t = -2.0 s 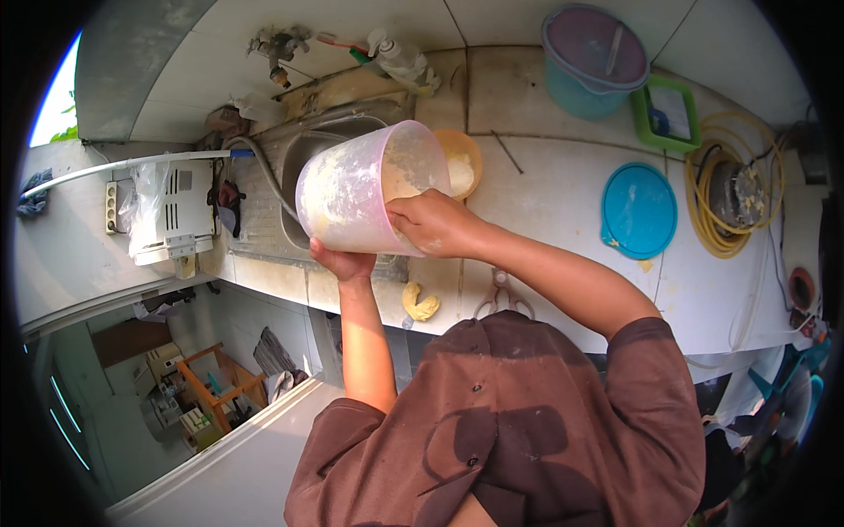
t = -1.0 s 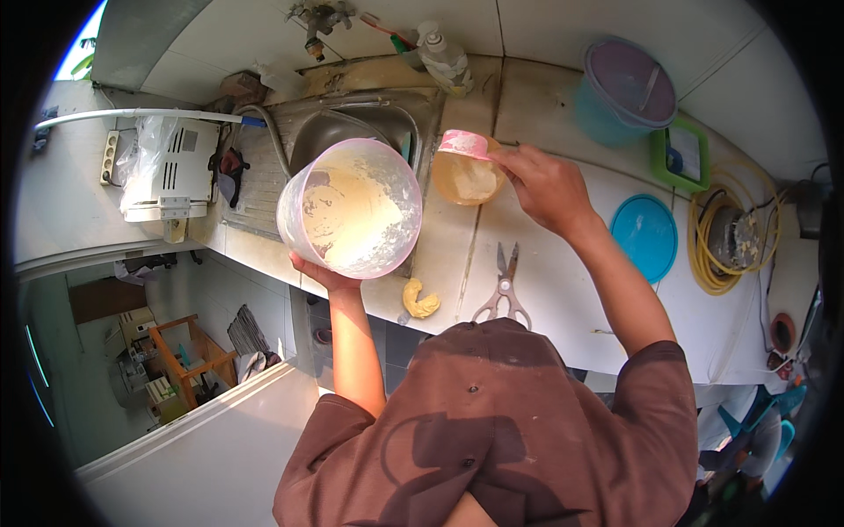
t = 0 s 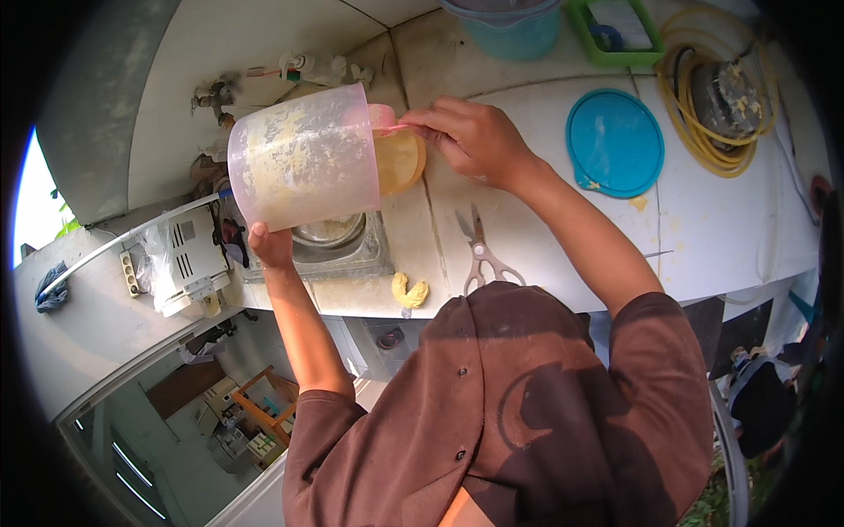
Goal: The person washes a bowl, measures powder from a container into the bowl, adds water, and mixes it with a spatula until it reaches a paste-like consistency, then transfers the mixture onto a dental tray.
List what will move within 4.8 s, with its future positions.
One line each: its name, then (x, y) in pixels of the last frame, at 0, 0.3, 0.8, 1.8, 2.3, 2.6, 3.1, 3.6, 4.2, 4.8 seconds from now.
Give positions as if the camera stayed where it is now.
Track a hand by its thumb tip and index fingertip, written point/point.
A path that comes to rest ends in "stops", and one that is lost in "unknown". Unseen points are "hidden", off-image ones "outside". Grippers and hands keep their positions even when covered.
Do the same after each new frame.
translucent pink plastic container: (305, 158) (296, 168) (315, 177) (317, 204) (494, 162) (545, 172) (555, 133) (508, 102) stops
pink measuring scoop: (374, 121) (371, 125) (356, 137) (324, 219) (515, 195) (560, 206) (569, 168) (548, 130) (526, 132) (526, 132)
orange mixing bowl: (400, 161) (400, 161) (400, 161) (400, 161) (400, 161) (400, 161) (382, 192) (390, 193) (390, 200) (386, 222)
left hand: (254, 227)/(260, 184) (251, 236)/(258, 192) (268, 247)/(274, 200) (275, 270)/(300, 202) (366, 258)/(355, 231) (381, 171)/(377, 153) (382, 216)/(353, 182) (383, 220)/(367, 193) (378, 228)/(362, 206) (381, 254)/(368, 228)
right hand: (423, 138)/(410, 125) (418, 137)/(405, 126) (398, 143)/(385, 133) (356, 171)/(365, 135) (617, 170)/(607, 146) (645, 186)/(633, 172) (638, 150)/(624, 145) (584, 111)/(591, 111) (721, 135)/(714, 136) (727, 142)/(727, 139)

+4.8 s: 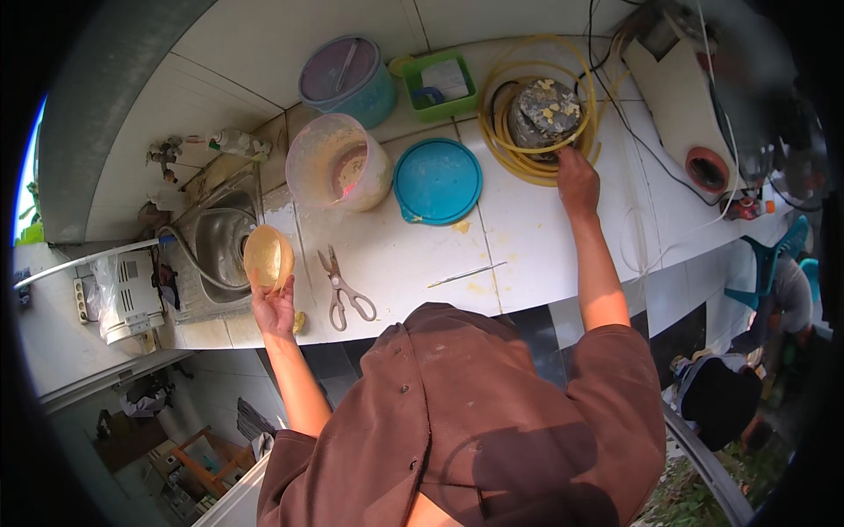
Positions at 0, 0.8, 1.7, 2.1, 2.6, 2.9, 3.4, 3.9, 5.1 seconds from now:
orange mixing bowl: (268, 258) (252, 285) (214, 336) (207, 308) (221, 292) (226, 290) (221, 307) (217, 320) (203, 336)
left hand: (268, 286)/(261, 267) (257, 312)/(258, 294) (228, 357)/(218, 342) (226, 325)/(205, 309) (236, 303)/(233, 278) (237, 300)/(238, 276) (229, 309)/(233, 295) (217, 338)/(230, 310) (196, 344)/(210, 319)
right hand: (563, 156)/(562, 153) (567, 152)/(564, 153) (417, 249)/(422, 247) (430, 253)/(420, 237) (467, 278)/(466, 260) (440, 255)/(447, 240) (462, 199)/(467, 187) (303, 157)/(303, 141) (306, 264)/(310, 254)

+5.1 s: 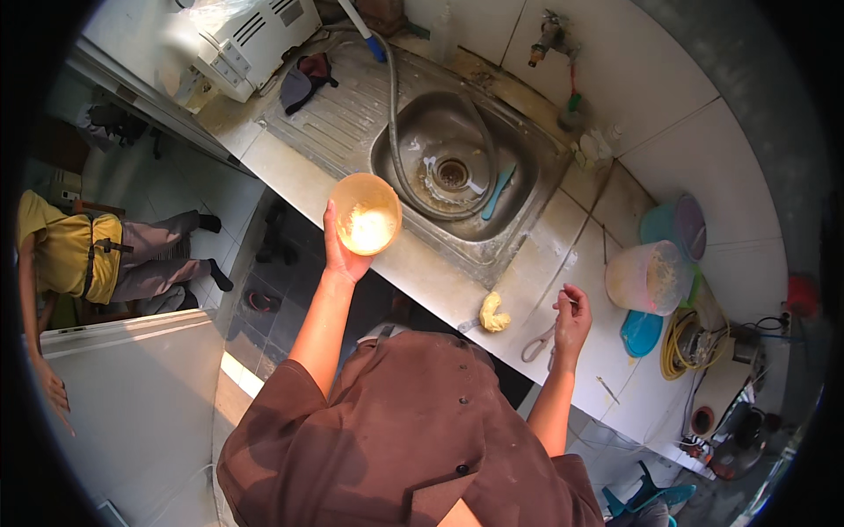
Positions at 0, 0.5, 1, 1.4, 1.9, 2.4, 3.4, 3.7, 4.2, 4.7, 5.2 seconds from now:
orange mixing bowl: (364, 213) (376, 194) (389, 186) (515, 171) (662, 258) (682, 268) (582, 197) (496, 135) (502, 101) (513, 103) (516, 95)
light blue spatula: (497, 191) (496, 188) (498, 161) (592, 224) (687, 315) (684, 295) (692, 282) (610, 94) outside (534, 4) (530, 4)
left hand: (322, 202)/(363, 192) (330, 181)/(371, 177) (359, 163)/(398, 172) (494, 144)/(526, 163) (661, 249)/(664, 220) (688, 267)/(682, 235) (575, 168)/(577, 174) (477, 104)/(500, 125) (481, 72)/(506, 96) (493, 77)/(516, 101) (494, 69)/(517, 91)
right hand: (561, 292)/(563, 285) (491, 207)/(506, 190) (469, 179)/(469, 179) (577, 244)/(573, 239) (668, 348)/(678, 339) (668, 319)/(677, 306) (682, 306)/(675, 306) (612, 123)/(608, 150) (544, 20)/(558, 28) (547, 27)/(561, 31) (547, 27)/(560, 29)

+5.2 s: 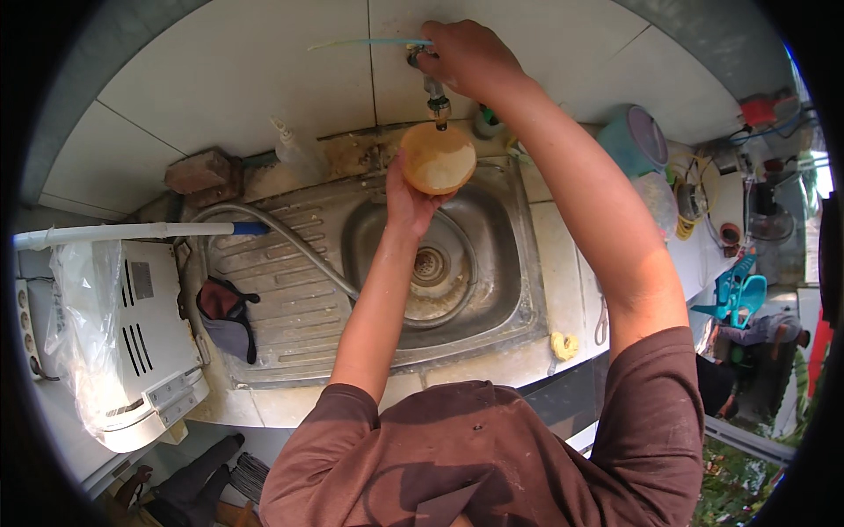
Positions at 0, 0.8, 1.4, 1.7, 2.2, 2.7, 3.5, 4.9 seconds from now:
orange mixing bowl: (438, 158) (417, 221) (422, 240) (420, 232) (421, 235) (420, 204) (430, 220) (423, 189)
light blue spatula: (380, 41) (460, 219) (444, 248) (447, 230) (447, 238) (455, 196) (430, 196) (430, 187)
left hand: (396, 150)/(429, 146) (380, 211)/(401, 199) (386, 229)/(407, 218) (387, 219)/(411, 210) (388, 221)/(409, 214) (386, 190)/(412, 187) (396, 193)/(418, 194) (390, 170)/(412, 168)
right hand: (423, 58)/(437, 47) (493, 228)/(514, 222) (472, 255)/(476, 252) (484, 238)/(487, 238) (476, 243)/(478, 243) (490, 209)/(489, 207) (466, 203)/(468, 201) (465, 198)/(468, 200)

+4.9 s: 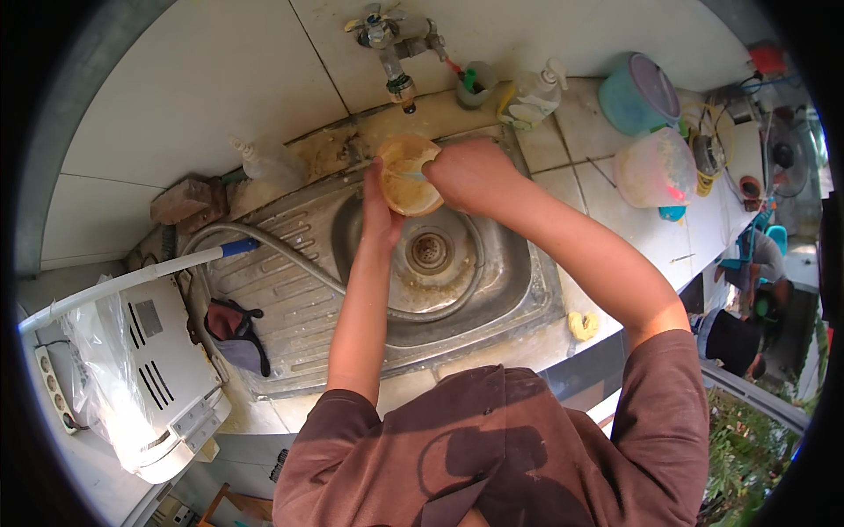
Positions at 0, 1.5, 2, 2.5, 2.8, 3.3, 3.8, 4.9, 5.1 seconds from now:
orange mixing bowl: (410, 175) (402, 212) (407, 214) (422, 232) (422, 224) (422, 230) (433, 227) (408, 232) (422, 232)
light blue spatula: (414, 175) (421, 201) (430, 199) (423, 237) (450, 229) (432, 234) (461, 213) (435, 244) (447, 217)
left hand: (370, 161)/(396, 154) (364, 197)/(389, 187) (373, 206)/(387, 189) (393, 209)/(415, 204) (390, 211)/(407, 198) (394, 212)/(413, 204) (401, 215)/(418, 202) (378, 209)/(406, 205) (388, 224)/(406, 204)
right hand: (454, 182)/(458, 184) (452, 208)/(457, 208) (454, 224)/(458, 223) (456, 232)/(459, 228) (482, 234)/(483, 228) (465, 232)/(469, 231) (483, 239)/(486, 238) (475, 246)/(475, 242) (477, 242)/(478, 237)

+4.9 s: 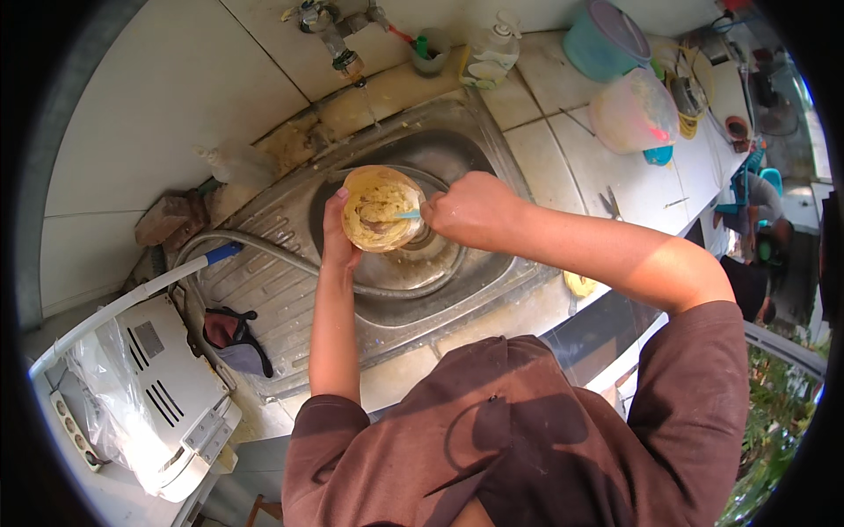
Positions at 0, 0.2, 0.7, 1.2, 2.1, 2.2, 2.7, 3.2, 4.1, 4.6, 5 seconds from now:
orange mixing bowl: (382, 208) (396, 206) (389, 206) (385, 218) (373, 214) (374, 214) (422, 223) (420, 244) (427, 260) (418, 271) (423, 255)
light blue spatula: (409, 215) (417, 186) (409, 240) (396, 210) (472, 199) (503, 197) (544, 215) (545, 223) (534, 234) (543, 222) (499, 218)
left hand: (347, 190)/(377, 182) (360, 203)/(376, 181) (352, 196)/(377, 180) (344, 194)/(374, 185) (324, 197)/(358, 177) (328, 196)/(360, 177) (374, 199)/(406, 186) (373, 209)/(414, 202) (387, 224)/(428, 219) (373, 228)/(416, 223) (385, 231)/(414, 216)
right hand: (449, 211)/(449, 207) (452, 206)/(452, 201) (450, 235)/(451, 232) (441, 201)/(435, 193) (517, 198)/(486, 191) (543, 197)/(517, 187) (577, 222)/(569, 218) (585, 228)/(563, 217) (572, 236)/(554, 224) (582, 229)/(559, 215) (560, 211)/(526, 204)

